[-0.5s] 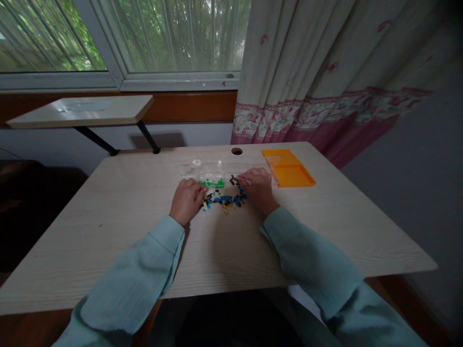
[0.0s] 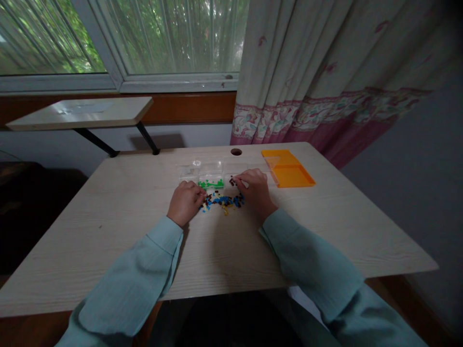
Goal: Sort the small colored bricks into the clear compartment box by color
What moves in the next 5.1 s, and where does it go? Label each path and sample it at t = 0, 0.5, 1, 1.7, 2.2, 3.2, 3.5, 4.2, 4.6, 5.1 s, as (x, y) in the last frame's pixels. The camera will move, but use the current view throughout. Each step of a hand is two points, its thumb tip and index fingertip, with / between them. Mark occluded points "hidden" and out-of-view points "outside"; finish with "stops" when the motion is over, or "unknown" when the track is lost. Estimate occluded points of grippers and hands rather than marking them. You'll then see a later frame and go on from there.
small brown brick: hidden hidden hidden hidden hidden hidden (209, 197) (216, 193) (217, 194) (237, 178)
left hand: (205, 194)/(204, 196) (206, 195)/(206, 194) (211, 196)/(210, 194) (212, 198)/(210, 199) (206, 194)/(208, 193) (208, 196)/(207, 198) (209, 196)/(210, 196) (213, 199)/(213, 194) (216, 199)/(213, 194) (212, 195)/(212, 192)
right hand: (235, 178)/(235, 181) (224, 192)/(224, 192) (222, 193)/(222, 193) (223, 194)/(221, 194) (223, 204)/(220, 202) (222, 202)/(219, 200) (222, 201)/(218, 199) (220, 199)/(216, 196) (220, 197)/(218, 197) (239, 178)/(239, 180)

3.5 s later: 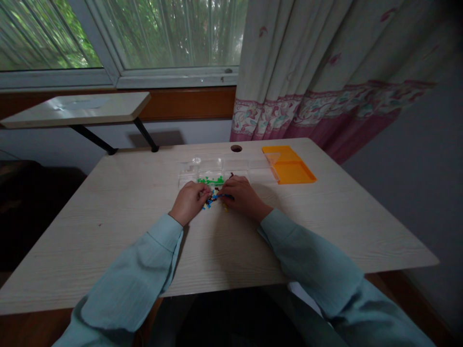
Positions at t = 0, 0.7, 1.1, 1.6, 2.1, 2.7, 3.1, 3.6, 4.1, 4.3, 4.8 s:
small brown brick: (209, 194) (216, 190) (216, 191) (237, 175) hidden hidden hidden hidden hidden hidden hidden
left hand: (209, 193)/(209, 193) (213, 196)/(213, 191) (216, 196)/(213, 191) (212, 192)/(212, 189) (212, 189)/(212, 189) (211, 187)/(210, 185) (210, 191)/(212, 187) (206, 193)/(210, 192) (215, 201)/(208, 196) stops
right hand: (222, 198)/(218, 196) (220, 196)/(216, 193) (220, 194)/(217, 194) (239, 175)/(239, 177) (239, 178)/(238, 180) (219, 191)/(218, 189) (222, 194)/(221, 193) (222, 199)/(221, 197) stops

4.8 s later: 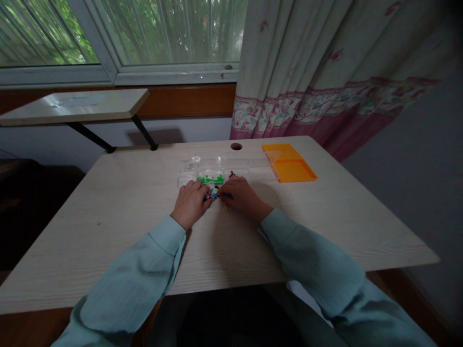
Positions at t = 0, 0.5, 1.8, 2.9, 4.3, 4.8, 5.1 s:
small brown brick: hidden hidden hidden (207, 195) (215, 188) (225, 179) (233, 173)
left hand: (213, 200)/(209, 196) (212, 198)/(209, 197) (212, 186)/(210, 196) (210, 200)/(206, 198) (214, 188)/(213, 193) (208, 185)/(209, 190) (201, 188)/(202, 189)
right hand: (222, 196)/(219, 196) (232, 178)/(231, 179) (217, 194)/(214, 192) (234, 176)/(235, 177) (218, 192)/(215, 190) (228, 180)/(226, 180) (235, 174)/(234, 175)

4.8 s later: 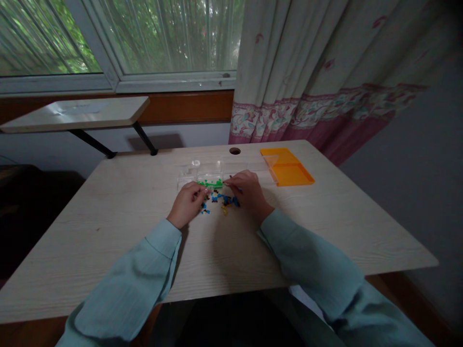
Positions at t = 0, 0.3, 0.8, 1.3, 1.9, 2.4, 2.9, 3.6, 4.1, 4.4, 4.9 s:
small brown brick: (224, 183) (232, 177) hidden hidden hidden hidden hidden hidden hidden hidden hidden
small brown brick: hidden hidden hidden hidden hidden hidden hidden (212, 204) (228, 183) (232, 179) hidden
left hand: (208, 190)/(208, 194) (200, 192)/(201, 193) (193, 204)/(196, 206) (199, 211)/(201, 205) (205, 209)/(206, 207) (203, 208)/(208, 207) (206, 210)/(208, 208) (206, 210)/(206, 207) (202, 207)/(203, 203) stops
right hand: (227, 184)/(225, 184) (234, 178)/(233, 179) (232, 181)/(232, 182) (230, 181)/(229, 182) (218, 207)/(215, 205) (220, 204)/(216, 201) (215, 208)/(212, 206) (216, 207)/(213, 208) (230, 183)/(229, 184) (235, 178)/(236, 179) (234, 176)/(234, 178)

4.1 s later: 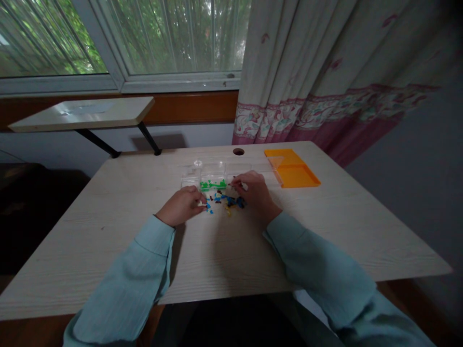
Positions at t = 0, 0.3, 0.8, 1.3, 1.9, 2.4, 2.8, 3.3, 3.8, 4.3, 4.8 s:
small brown brick: hidden hidden hidden hidden hidden hidden hidden (205, 218) (211, 207) (217, 196) (216, 194)
left hand: (205, 208)/(206, 204) (205, 208)/(206, 204) (204, 205)/(205, 207) (204, 207)/(203, 205) (205, 205)/(203, 206) (204, 203)/(205, 206) (203, 201)/(204, 204) (206, 210)/(205, 211) (208, 209)/(208, 212) (215, 197)/(212, 202) (215, 194)/(210, 202)
right hand: (234, 184)/(233, 185) (239, 179)/(240, 181) (238, 177)/(238, 179) (235, 178)/(235, 181) (234, 180)/(234, 182) (233, 181)/(233, 184) (232, 182)/(232, 185) (231, 183)/(231, 185) (231, 184)/(231, 186) (218, 201)/(215, 197) (218, 199)/(215, 198)

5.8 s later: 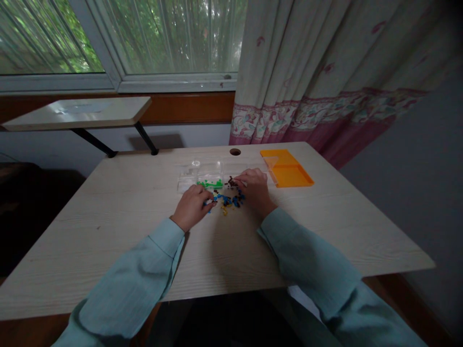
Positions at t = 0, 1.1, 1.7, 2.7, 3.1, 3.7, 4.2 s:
small brown brick: hidden hidden hidden (201, 199) (202, 198) (206, 193) (211, 194)
left hand: (214, 204)/(213, 200) (208, 188)/(207, 195) (208, 189)/(209, 195) (196, 195)/(196, 198) (205, 200)/(201, 199) (207, 190)/(203, 198) (210, 190)/(207, 200)
right hand: (235, 179)/(235, 181) (216, 197)/(214, 191) (217, 193)/(217, 192) (235, 178)/(233, 179) (234, 179)/(232, 180) (228, 183)/(226, 185) (211, 199)/(211, 195)

